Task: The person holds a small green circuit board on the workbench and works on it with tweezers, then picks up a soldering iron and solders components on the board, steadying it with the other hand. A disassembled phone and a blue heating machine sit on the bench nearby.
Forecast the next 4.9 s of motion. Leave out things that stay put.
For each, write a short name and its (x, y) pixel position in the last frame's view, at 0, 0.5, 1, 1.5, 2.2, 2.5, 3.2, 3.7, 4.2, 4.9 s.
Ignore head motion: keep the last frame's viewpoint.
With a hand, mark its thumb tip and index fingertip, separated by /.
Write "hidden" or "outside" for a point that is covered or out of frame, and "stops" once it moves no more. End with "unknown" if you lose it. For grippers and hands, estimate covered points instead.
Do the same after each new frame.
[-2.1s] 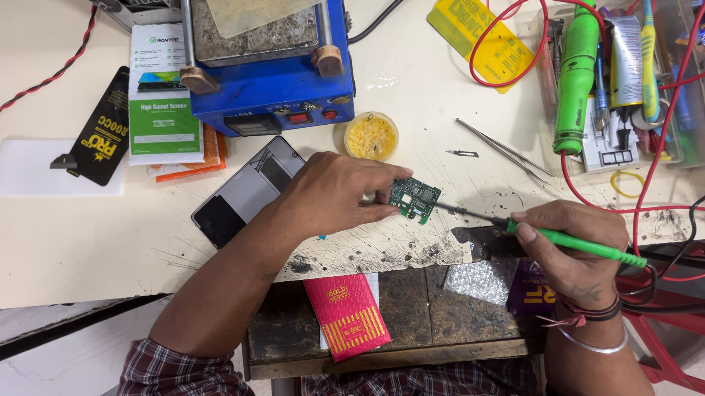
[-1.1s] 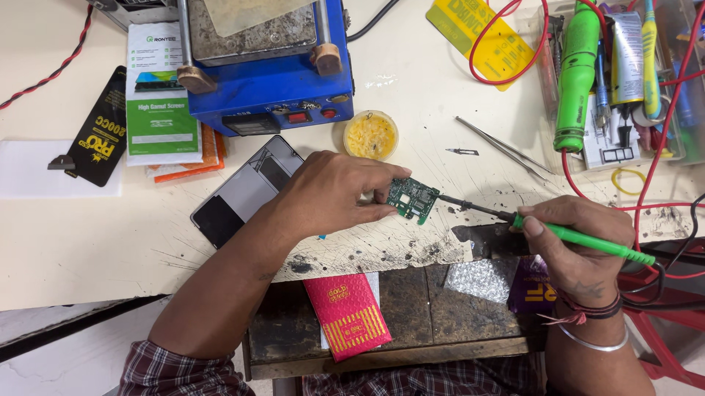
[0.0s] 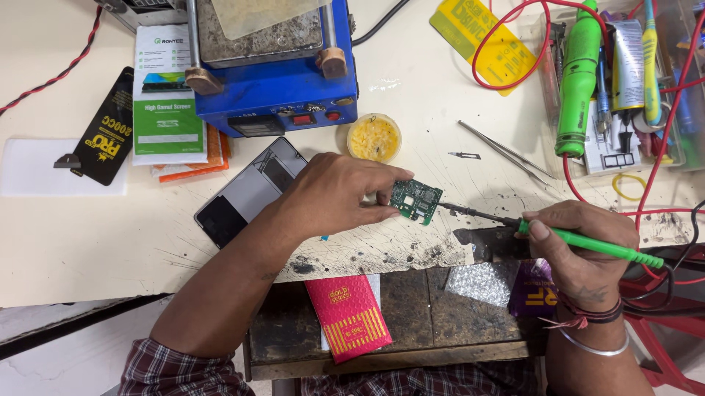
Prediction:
green-handled soldering iron: (563, 235) (562, 235) (562, 235) (558, 235) (554, 235) (551, 234) (549, 239) (549, 238) (545, 234) (540, 224)
left hand: (392, 214)/(373, 205) (391, 216)/(374, 206) (389, 215)/(372, 205) (389, 215)/(373, 205) (390, 215)/(372, 206) (391, 215)/(372, 206) (389, 216)/(372, 207) (390, 216)/(372, 208) (391, 214)/(379, 202) (392, 212)/(410, 174)
right hand: (535, 222)/(535, 220) (535, 220)/(535, 218) (537, 219)/(535, 220) (532, 219)/(533, 217) (528, 221)/(528, 218) (525, 222)/(527, 219) (523, 224)/(526, 219) (523, 224)/(526, 220) (521, 223)/(521, 220) (516, 218)/(514, 213)

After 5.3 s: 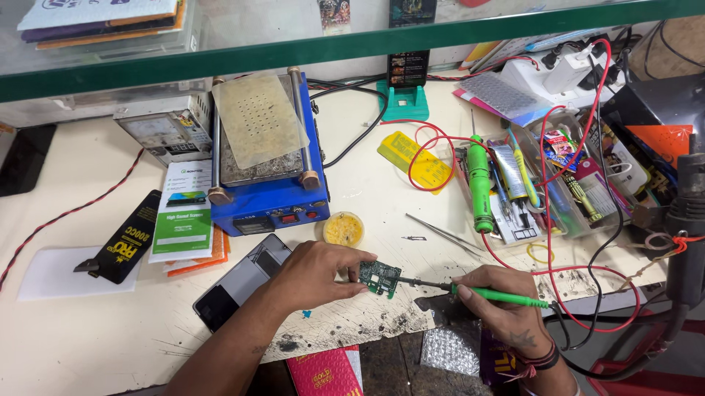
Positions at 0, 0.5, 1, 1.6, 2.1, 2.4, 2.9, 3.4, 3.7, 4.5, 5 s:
left hand: (363, 293)/(374, 260) (363, 294)/(374, 261) (363, 294)/(374, 262) (363, 295)/(363, 272) (362, 296)/(366, 274) (363, 296)/(353, 283) (364, 295)/(360, 277) (362, 297)/(374, 263) (363, 297)/(361, 278) (363, 297)/(356, 282) (364, 297)/(373, 266)

